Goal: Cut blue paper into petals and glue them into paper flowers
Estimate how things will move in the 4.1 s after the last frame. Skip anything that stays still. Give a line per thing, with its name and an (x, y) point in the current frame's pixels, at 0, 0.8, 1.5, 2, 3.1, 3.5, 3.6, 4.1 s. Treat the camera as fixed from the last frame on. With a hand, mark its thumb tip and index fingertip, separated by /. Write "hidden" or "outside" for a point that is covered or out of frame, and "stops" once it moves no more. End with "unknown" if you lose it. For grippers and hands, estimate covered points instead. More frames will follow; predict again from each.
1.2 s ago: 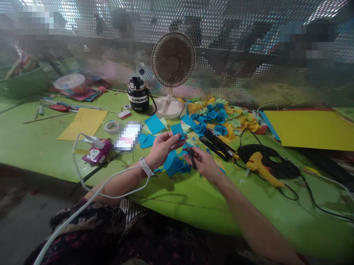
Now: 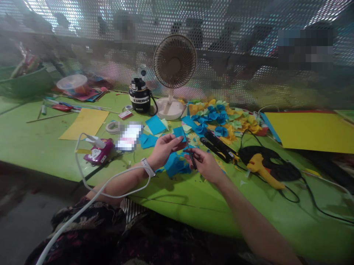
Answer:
black-handled scissors: (192, 158) (193, 159) (191, 160) (193, 159) (203, 161) stops
small blue paper square: (179, 134) (179, 137) (178, 140) (176, 139) (177, 142) (181, 147) (181, 147) (173, 137)
left hand: (184, 137)/(176, 141) (178, 133)/(180, 135) (177, 134)/(182, 134) (174, 134)/(180, 134) (184, 146)/(184, 135) (185, 157)/(189, 141) (186, 157)/(190, 142) (182, 140)/(178, 127)
right hand: (182, 158)/(185, 158) (182, 158)/(184, 159) (179, 159)/(186, 162) (186, 153)/(184, 161) (195, 150)/(196, 147) (184, 154)/(187, 154) (184, 154)/(187, 154) (198, 140)/(201, 143)

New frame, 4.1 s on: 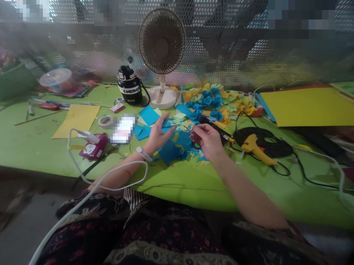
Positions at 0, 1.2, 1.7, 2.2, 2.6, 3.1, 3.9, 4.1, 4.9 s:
dark pen-like quilling tool: hidden hidden hidden hidden hidden (211, 139) (194, 133) stops
left hand: (176, 128)/(171, 115) (182, 129)/(178, 132) (187, 137)/(184, 137) (187, 139)/(187, 138) (187, 139)/(186, 138) (182, 131)/(180, 132) (181, 130)/(180, 131) (182, 130)/(182, 131) (184, 133)/(183, 131)
right hand: (192, 126)/(196, 129) (190, 133)/(189, 127) (189, 137)/(184, 131) (191, 132)/(187, 134) (196, 127)/(193, 127) (209, 145)/(208, 141) (196, 132)/(200, 140) (190, 132)/(197, 141) (189, 132)/(196, 142)

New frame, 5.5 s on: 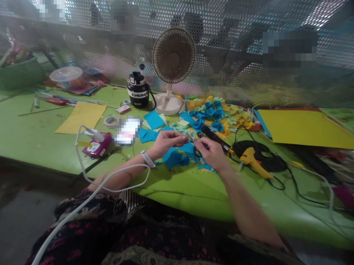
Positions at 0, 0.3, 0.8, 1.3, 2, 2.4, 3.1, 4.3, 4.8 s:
right hand: (193, 140)/(199, 151) (193, 140)/(197, 150) (193, 140)/(198, 151) (193, 142)/(197, 150) (192, 144)/(200, 155) (188, 145)/(191, 145) (190, 143)/(188, 147) (189, 145)/(186, 143) (188, 146)/(187, 143)

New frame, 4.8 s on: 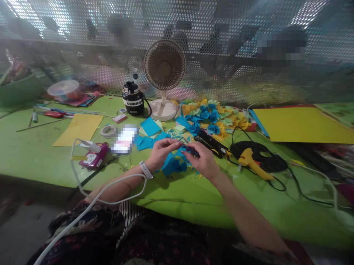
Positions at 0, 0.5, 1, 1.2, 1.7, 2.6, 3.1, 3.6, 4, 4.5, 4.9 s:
dark pen-like quilling tool: (191, 150) (193, 151) (192, 149) (193, 150) (193, 150) (190, 150) (190, 148) (202, 145) (193, 149) (190, 150) (197, 146)
left hand: (180, 144)/(178, 144) (181, 145)/(179, 144) (181, 144)/(179, 143) (181, 144)/(179, 142) (182, 144)/(179, 143) (181, 145)/(177, 143) (176, 137)/(173, 138) (178, 140)/(175, 142) (182, 147)/(179, 149) (182, 146)/(180, 149) (183, 145)/(184, 145)
right hand: (184, 152)/(183, 148) (186, 149)/(185, 152) (186, 149)/(183, 146) (185, 149)/(183, 148) (186, 148)/(185, 149) (185, 149)/(184, 152) (184, 148)/(184, 153) (194, 144)/(195, 145) (187, 149)/(187, 151) (182, 153)/(184, 152) (187, 146)/(192, 148)

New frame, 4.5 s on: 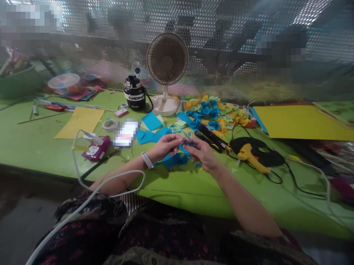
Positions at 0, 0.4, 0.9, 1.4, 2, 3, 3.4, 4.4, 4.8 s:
dark pen-like quilling tool: (192, 144) (198, 140) (199, 136) (196, 144) (195, 145) (196, 147) (196, 147) (192, 147) (192, 145)
right hand: (184, 146)/(185, 145) (189, 139)/(193, 142) (191, 136)/(194, 140) (188, 139)/(191, 149) (186, 143)/(193, 153) (188, 146)/(197, 155) (188, 146)/(196, 156) (183, 145)/(185, 158) (183, 144)/(183, 148)

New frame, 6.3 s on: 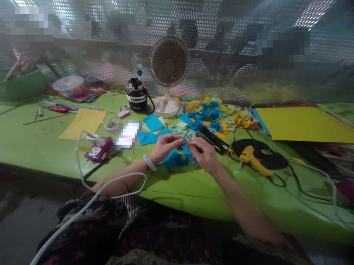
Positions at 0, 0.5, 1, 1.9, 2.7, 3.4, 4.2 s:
right hand: (188, 145)/(186, 147) (187, 145)/(185, 144) (186, 149)/(186, 143) (187, 146)/(188, 142) (187, 146)/(187, 144) (187, 145)/(187, 144) (195, 146)/(193, 143)

